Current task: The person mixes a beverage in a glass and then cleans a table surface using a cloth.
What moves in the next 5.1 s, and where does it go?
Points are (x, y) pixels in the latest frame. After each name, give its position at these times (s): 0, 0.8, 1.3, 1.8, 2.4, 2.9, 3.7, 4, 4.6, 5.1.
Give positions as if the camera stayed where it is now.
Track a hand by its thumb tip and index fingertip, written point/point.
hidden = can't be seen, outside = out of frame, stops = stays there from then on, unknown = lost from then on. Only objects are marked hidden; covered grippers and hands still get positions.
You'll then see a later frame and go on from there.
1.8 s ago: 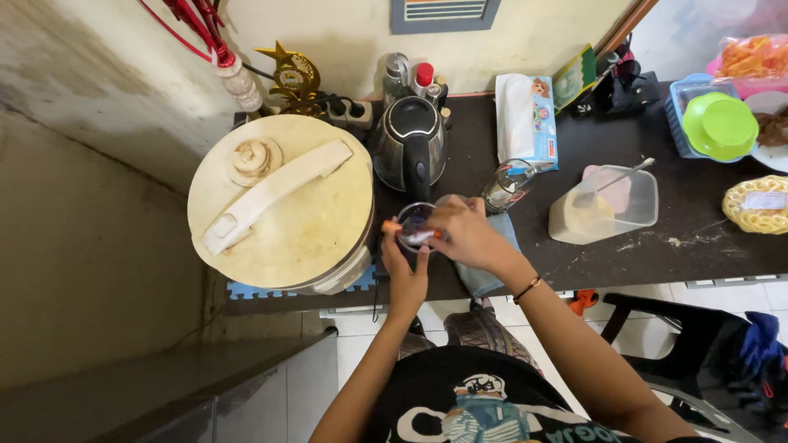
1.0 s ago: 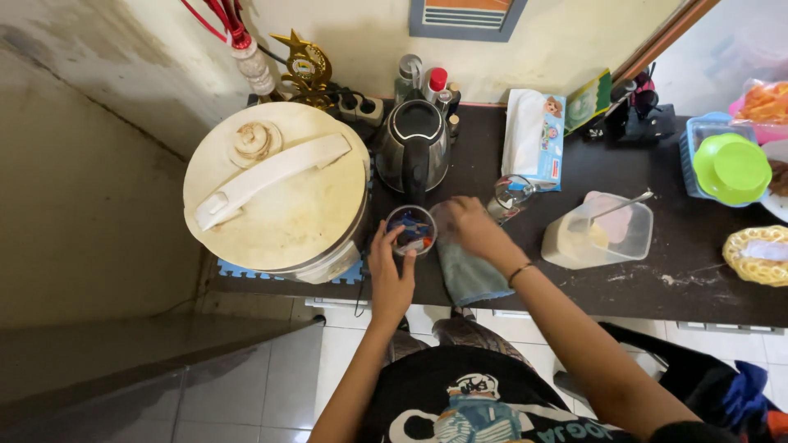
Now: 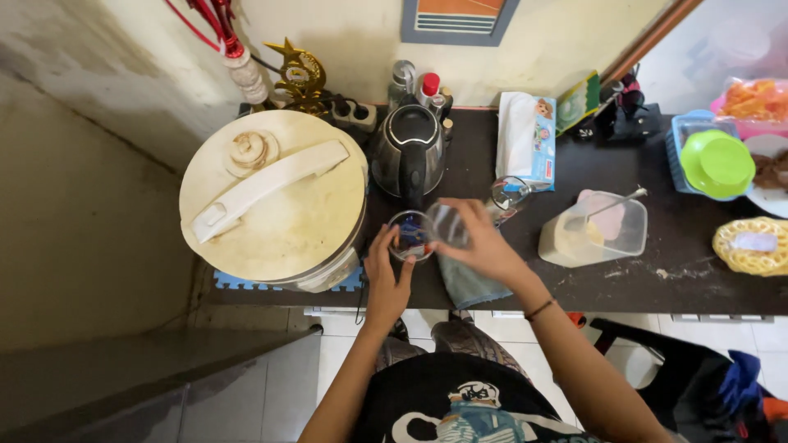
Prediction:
clear round plastic jar: (410, 236) (404, 238) (408, 236) (407, 241) (412, 238) (413, 237) (409, 239) (410, 237) (414, 245) (454, 235)
clear round jar lid: (448, 226) (404, 231) (431, 225) (409, 234) (424, 228) (418, 231) (411, 231) (412, 230) (416, 239) (459, 228)
left hand: (413, 257)/(393, 228) (425, 266)/(384, 224) (406, 257)/(401, 239) (398, 243)/(389, 227) (396, 250)/(400, 237) (395, 249)/(400, 236) (432, 257)/(396, 218) (435, 256)/(402, 217) (434, 265)/(408, 221) (471, 264)/(438, 207)
right hand: (433, 248)/(442, 202) (401, 265)/(390, 215) (418, 249)/(429, 199) (397, 264)/(402, 217) (407, 252)/(421, 207) (408, 261)/(410, 216) (412, 266)/(401, 226) (410, 263)/(404, 225) (405, 271)/(407, 237) (453, 255)/(446, 201)

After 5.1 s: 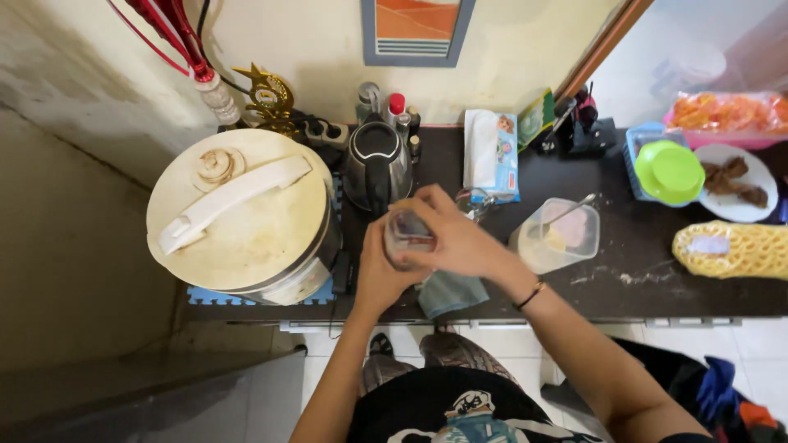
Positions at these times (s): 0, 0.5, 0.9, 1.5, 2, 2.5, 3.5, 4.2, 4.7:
clear round plastic jar: (409, 241) (467, 190) (493, 192) (494, 150) (483, 109) (473, 105) (456, 115) (460, 110) (461, 107)
clear round jar lid: (410, 233) (477, 178) (512, 178) (504, 136) (490, 96) (484, 89) (459, 101) (463, 97) (464, 95)
left hand: (429, 270)/(396, 216) (508, 218)/(458, 163) (527, 221)/(484, 160) (535, 170)/(493, 123) (517, 123)/(490, 79) (501, 115)/(461, 75) (448, 122)/(433, 91) (481, 166)/(478, 147) (531, 213)/(526, 196)
right hand: (405, 259)/(397, 208) (474, 204)/(477, 147) (525, 210)/(490, 167) (514, 156)/(493, 148) (487, 106)/(503, 60) (507, 112)/(474, 65) (467, 118)/(454, 73) (471, 119)/(468, 82) (583, 202)/(583, 186)

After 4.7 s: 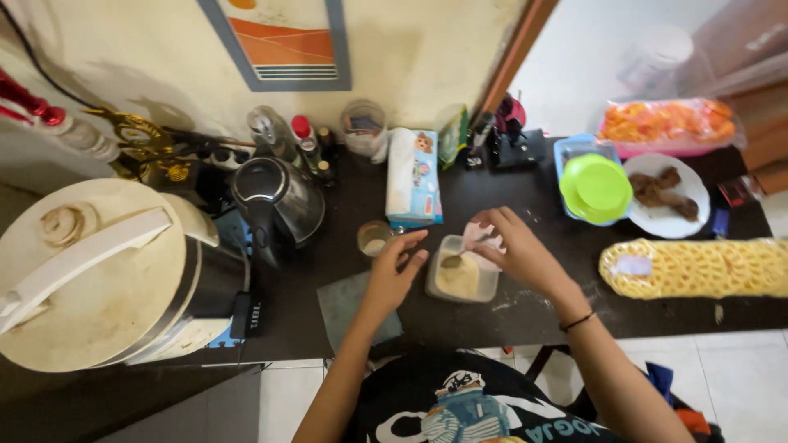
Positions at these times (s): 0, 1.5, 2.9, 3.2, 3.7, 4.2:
square plastic sugar container: (463, 271) (458, 296) (459, 286) (458, 280) (459, 286) (458, 289)
metal spoon: (465, 252) (458, 289) (468, 273) (466, 289) (465, 298) (459, 284)
left hand: (425, 255)/(424, 234) (462, 327)/(446, 266) (463, 325)/(448, 254) (468, 319)/(446, 250) (469, 327)/(447, 258) (470, 324)/(446, 259)
right hand: (473, 247)/(474, 227) (475, 303)/(475, 301) (482, 293)/(478, 283) (487, 316)/(483, 305) (484, 311)/(485, 307) (469, 302)/(466, 293)

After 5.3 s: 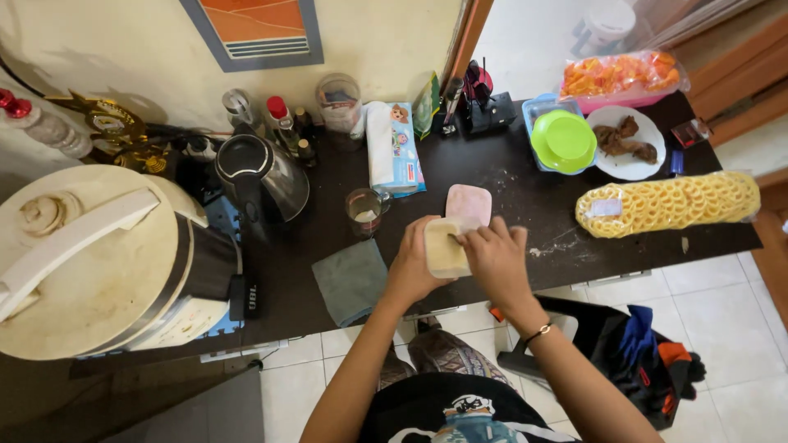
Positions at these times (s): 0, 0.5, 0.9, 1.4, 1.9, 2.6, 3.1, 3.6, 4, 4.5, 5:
metal spoon: (456, 237) (456, 237) (447, 249) (441, 251) (449, 235) (448, 255) (464, 239) (465, 256) (462, 245) (469, 259) (460, 265)
left hand: (454, 278)/(433, 217) (455, 276)/(435, 219) (451, 282)/(435, 223) (449, 282)/(430, 218) (454, 272)/(431, 207) (459, 273)/(428, 215) (465, 287)/(435, 229) (473, 276)/(432, 230) (473, 280)/(434, 237) (472, 281)/(433, 235) (464, 288)/(432, 233)
right hand: (460, 240)/(464, 239) (471, 235)/(472, 233) (453, 252)/(455, 247) (454, 263)/(451, 257) (462, 248)/(456, 241) (460, 264)/(453, 258) (473, 242)/(473, 237) (466, 261)/(466, 258) (471, 254)/(467, 248) (476, 247)/(478, 249) (472, 269)/(466, 264)

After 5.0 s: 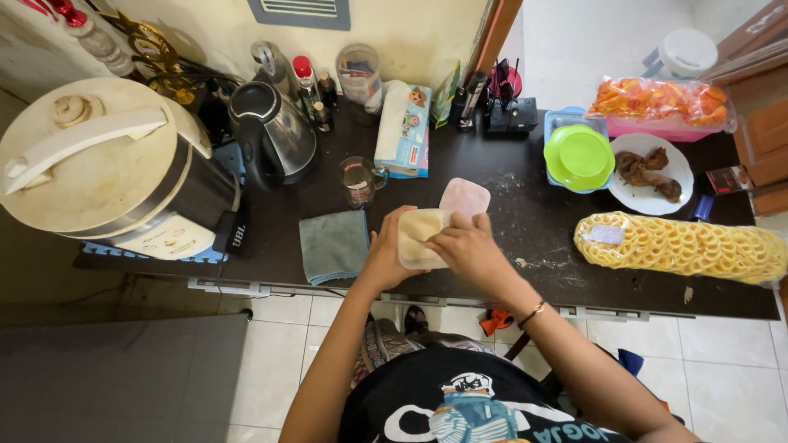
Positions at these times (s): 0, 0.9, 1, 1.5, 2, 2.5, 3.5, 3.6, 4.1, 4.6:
square plastic sugar container: (424, 239) (423, 230) (422, 229) (425, 227) (428, 225) (427, 225) (425, 223) (424, 225) (425, 232) (426, 237)
metal spoon: (425, 242) (419, 233) (419, 226) (433, 217) (425, 215) (423, 208) (431, 219) (433, 219) (427, 230) (423, 240)
left hand: (429, 270)/(410, 209) (428, 265)/(408, 201) (427, 266)/(409, 199) (429, 263)/(409, 198) (430, 263)/(410, 196) (429, 261)/(409, 195) (430, 257)/(408, 193) (428, 260)/(410, 195) (429, 265)/(409, 200) (429, 269)/(410, 205)
right hand: (435, 249)/(432, 244) (425, 240)/(424, 233) (429, 231)/(428, 227) (443, 220)/(443, 219) (434, 220)/(433, 218) (433, 215)/(432, 214) (441, 229)/(437, 225) (439, 224)/(438, 223) (439, 232)/(434, 232) (432, 236)/(431, 234)

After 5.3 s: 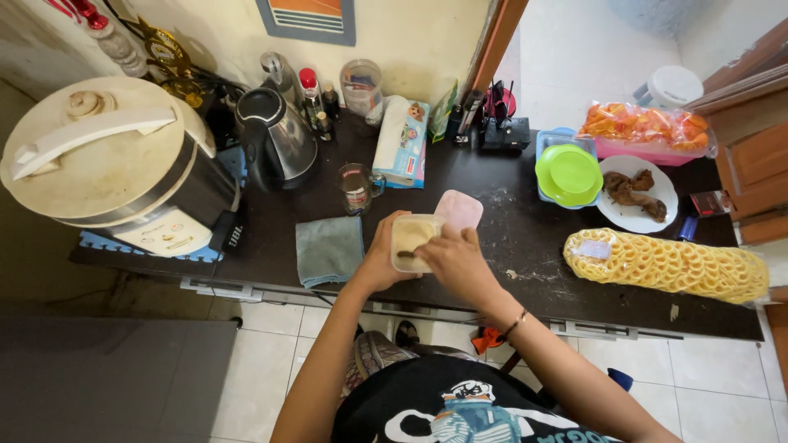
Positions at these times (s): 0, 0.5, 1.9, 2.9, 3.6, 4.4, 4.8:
square plastic sugar container: (416, 244) (415, 238) (402, 210) (402, 210) (402, 210) (419, 216) (421, 216)
metal spoon: (410, 253) (415, 246) (414, 209) (338, 178) hidden hidden hidden
pink container lid: (458, 210) (458, 210) (458, 210) (458, 210) (458, 210) (458, 212) (436, 185)
left hand: (423, 276)/(404, 211) (420, 272)/(403, 208) (370, 239)/(367, 199) (351, 204)/(342, 165) (352, 226)/(321, 171) (418, 250)/(397, 185) (420, 246)/(403, 187)
right hand: (422, 256)/(422, 252) (426, 248)/(426, 248) (422, 196)/(424, 200) (338, 186)/(340, 183) (415, 161)/(401, 142) (455, 231)/(465, 198) (444, 218)/(432, 165)

